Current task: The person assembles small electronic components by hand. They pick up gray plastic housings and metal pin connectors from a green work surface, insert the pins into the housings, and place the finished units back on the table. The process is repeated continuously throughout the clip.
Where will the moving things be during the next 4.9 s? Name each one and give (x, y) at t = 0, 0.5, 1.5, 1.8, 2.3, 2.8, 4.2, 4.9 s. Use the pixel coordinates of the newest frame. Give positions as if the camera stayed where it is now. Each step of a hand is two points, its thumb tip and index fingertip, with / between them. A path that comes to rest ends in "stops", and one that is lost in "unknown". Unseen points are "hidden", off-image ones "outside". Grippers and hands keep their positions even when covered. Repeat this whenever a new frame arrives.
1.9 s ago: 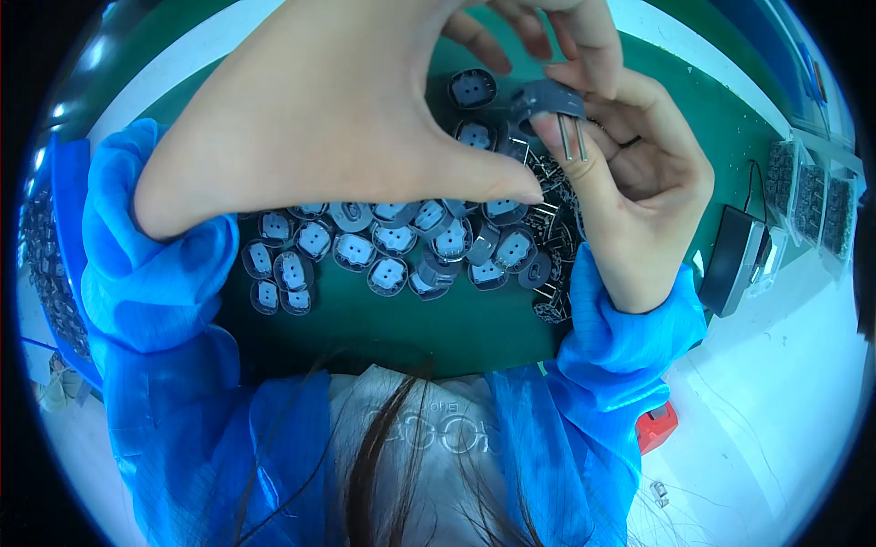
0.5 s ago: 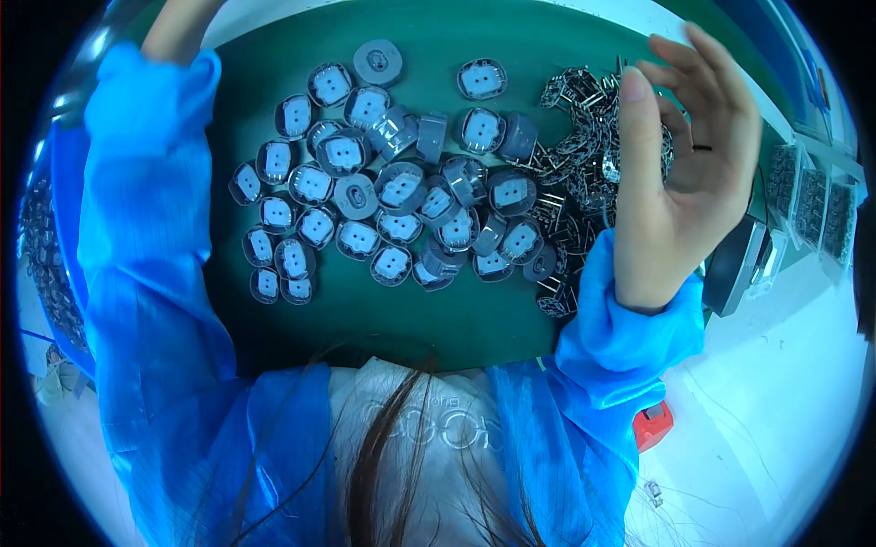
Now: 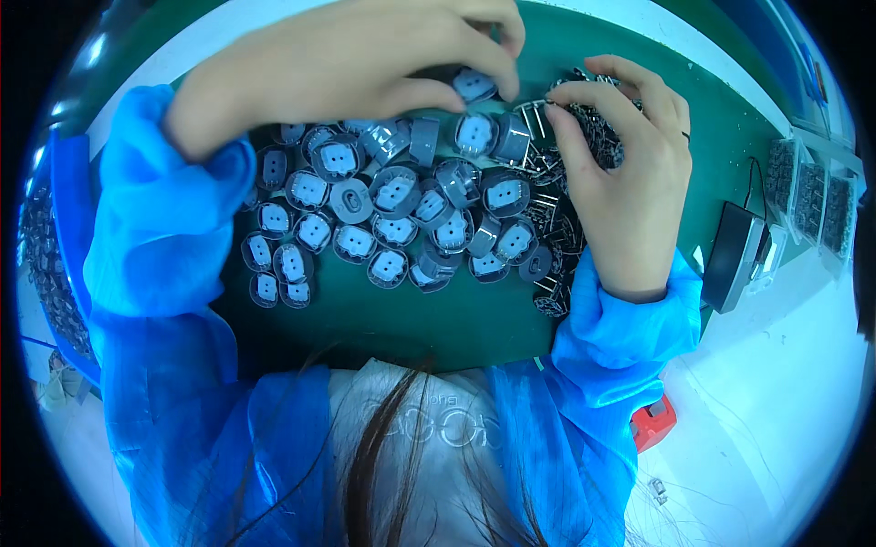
gray plastic housing: (512, 139) (509, 131) (490, 118) (537, 98) (543, 111) (544, 123) (537, 94) hidden
circuit board with metal pins: (564, 96) (565, 98) hidden hidden (619, 86) (570, 115) (555, 111) hidden
gray plastic housing: (475, 85) (490, 81) (523, 74) stops
left hand: (442, 119)/(501, 84) (539, 111)/(562, 85) (460, 146)/(502, 107) (556, 111)/(581, 72) (577, 150)/(589, 95) (529, 143)/(557, 87) (529, 135)/(548, 73) outside
right hand: (563, 117)/(570, 92) (574, 120)/(602, 84) (626, 79)/(584, 61) (584, 110)/(544, 134) (600, 105)/(600, 57) (574, 110)/(596, 63) (541, 113)/(561, 41) (518, 163)/(522, 119)

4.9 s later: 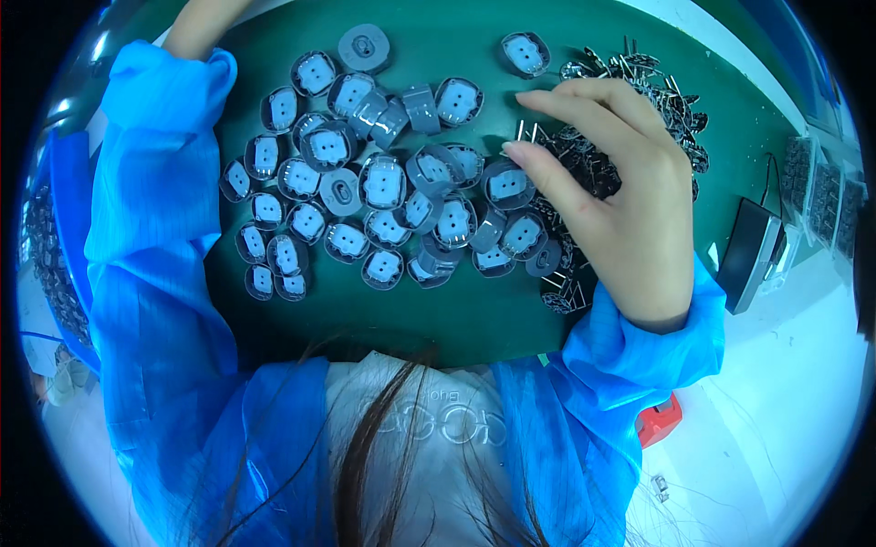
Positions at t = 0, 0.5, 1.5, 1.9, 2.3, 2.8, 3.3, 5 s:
gray plastic housing: (524, 53) (524, 53) (497, 61) (490, 63) (537, 86) (535, 93) (544, 94) hidden
circuit board with metal pins: hidden (516, 123) (595, 92) (574, 97) (552, 97) (551, 100) (554, 99) hidden
gray plastic housing: (457, 101) (465, 100) (517, 123) stops
left hand: outside (422, 110)/(466, 82) (472, 104)/(515, 55) (442, 98)/(507, 52) (507, 117)/(520, 66) (520, 126)/(531, 82) (525, 149)/(555, 99) unknown
right hand: (531, 150)/(536, 104) (541, 120)/(545, 93) (622, 88)/(640, 65) (579, 96)/(596, 72) (578, 91)/(587, 65) (570, 93)/(580, 68) (578, 99)/(582, 75) (565, 150)/(575, 99)

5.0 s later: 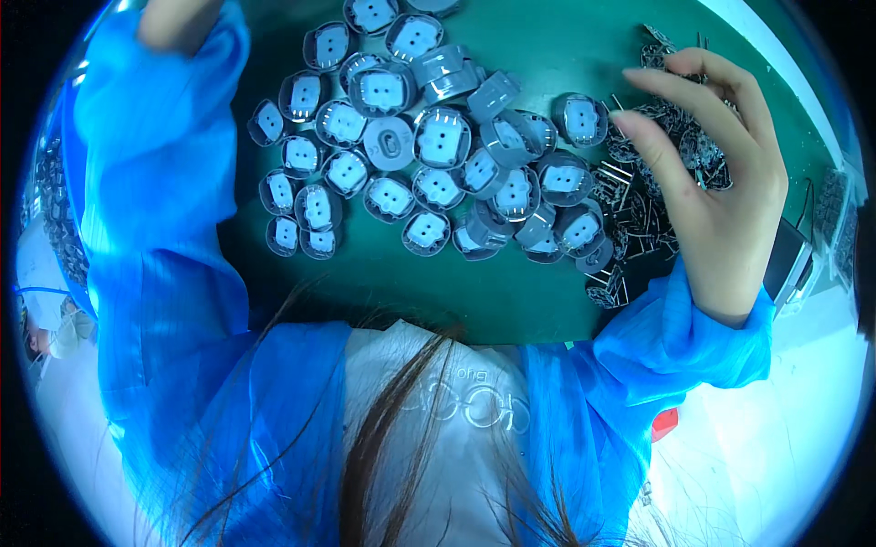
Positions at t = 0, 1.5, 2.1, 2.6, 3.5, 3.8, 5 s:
gray plastic housing: (580, 119) (544, 27) (576, 66) (597, 36) (615, 52) (616, 47) hidden
circuit board with metal pins: hidden (607, 79) (649, 79) (632, 78) (640, 60) (635, 57) hidden
right hand: (625, 132)/(643, 81) (630, 93)/(635, 58) (646, 95)/(660, 51) (641, 105)/(666, 65) (658, 65)/(674, 51) (602, 47)/(662, 4) (566, 60)/(565, 37)

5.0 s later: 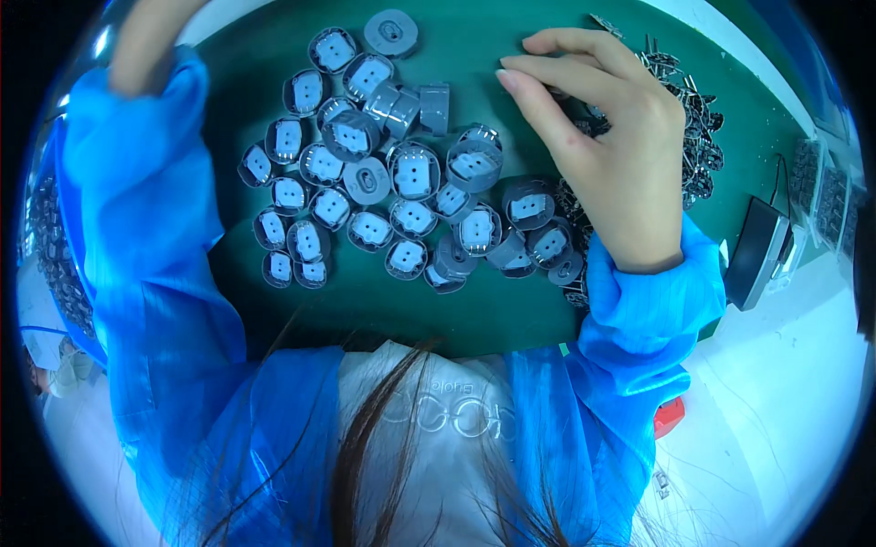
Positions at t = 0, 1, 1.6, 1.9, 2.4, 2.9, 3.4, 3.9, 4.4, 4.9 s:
gray plastic housing: (368, 77) (534, 69) (543, 69) (543, 78) (550, 80) (555, 55) hidden hidden hidden hidden
gray plastic housing: (397, 112) (397, 112) (397, 112) (397, 112) (397, 112) (397, 112) (397, 112) (455, 73) (513, 42) (535, 55)
circuit board with metal pins: hidden hidden hidden hidden hidden hidden hidden (589, 64) (578, 75) (573, 72)
gray plastic housing: (434, 108) (434, 108) (434, 108) (434, 108) (434, 108) (434, 108) (434, 108) (437, 109) (407, 107) (407, 107)
right hand: (516, 82)/(513, 60) (571, 79)/(582, 46) (579, 74)/(594, 46) (579, 72)/(590, 48) (568, 69)/(576, 34) (530, 102)/(555, 31) (581, 59)/(578, 11) (606, 71)/(603, 53) (602, 79)/(577, 46) (587, 61)/(595, 9)

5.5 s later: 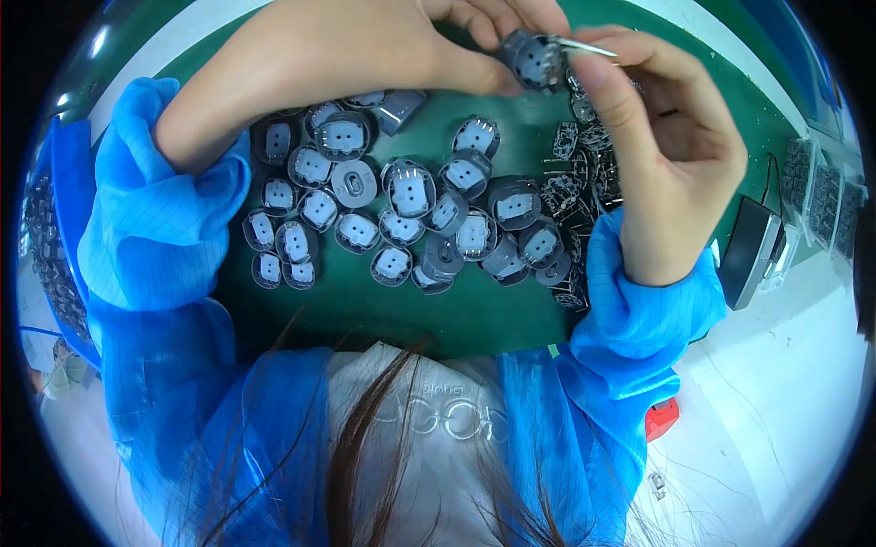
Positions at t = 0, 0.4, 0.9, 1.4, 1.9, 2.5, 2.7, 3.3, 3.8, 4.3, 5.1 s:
gray plastic housing: (531, 60) (538, 75) (545, 72) (529, 65) hidden hidden hidden hidden hidden hidden hidden
circuit board with metal pins: (557, 62) (550, 80) (557, 74) (539, 90) hidden hidden hidden hidden hidden hidden hidden
gray plastic housing: (476, 137) (476, 137) (476, 137) (476, 137) (476, 137) (475, 131) (486, 89) (541, 92) (535, 80) (544, 88) (546, 71)
circuit board with metal pins: hidden hidden hidden hidden hidden (578, 78) (585, 87) (558, 96) (549, 85) (556, 91) (553, 98)
left hand: (506, 103)/(546, 54) (510, 106)/(550, 59) (530, 115)/(564, 63) (510, 116)/(552, 64) outside (430, 153)/(503, 132) (466, 119)/(498, 74) (510, 134)/(538, 81) (502, 112)/(539, 51) (517, 128)/(540, 73) (509, 101)/(541, 59)
right hand: (580, 70)/(598, 40) (572, 70)/(590, 51) (581, 60)/(596, 47) (522, 90)/(532, 26) (586, 81)/(611, 50) (614, 78)/(615, 38) (612, 91)/(602, 58) (597, 79)/(595, 41) (574, 91)/(583, 57) (582, 80)/(593, 60) (548, 90)/(550, 17)

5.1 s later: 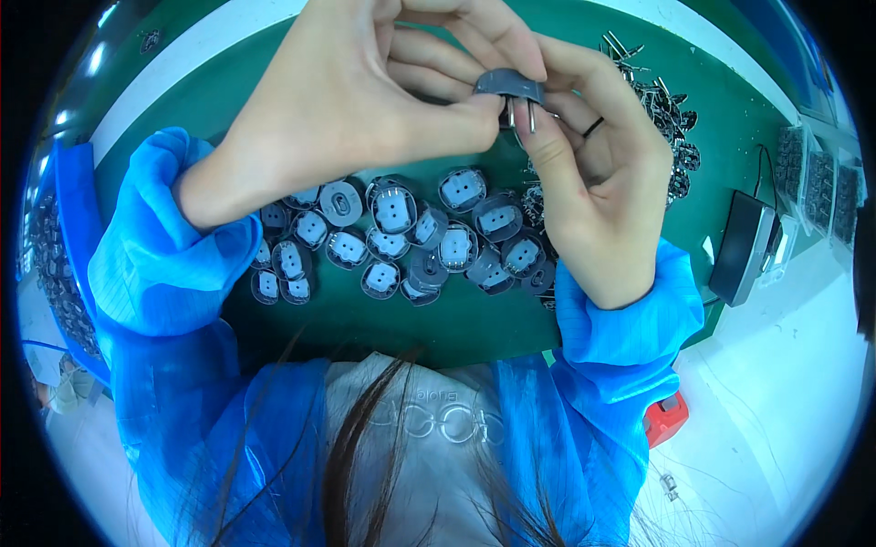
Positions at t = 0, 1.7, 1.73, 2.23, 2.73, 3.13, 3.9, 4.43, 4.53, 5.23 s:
gray plastic housing: (381, 129) (381, 129) (381, 129) (381, 129) (381, 129) (381, 129) (405, 138) (473, 79) (481, 54) (513, 96)
left hand: (477, 118)/(507, 73) (487, 127)/(532, 70) (482, 130)/(527, 74) (473, 145)/(485, 92) (474, 126)/(492, 77) outside (381, 179)/(414, 137) (491, 86)/(504, 76) (487, 96)/(505, 77) (494, 148)/(526, 94)
right hand: (516, 103)/(513, 31) (527, 93)/(539, 59) (530, 92)/(544, 60) (522, 107)/(554, 76) (526, 83)/(551, 21) (601, 78)/(615, 31) (596, 86)/(610, 76) (566, 86)/(578, 77) (572, 84)/(583, 67) (566, 97)/(545, 56)

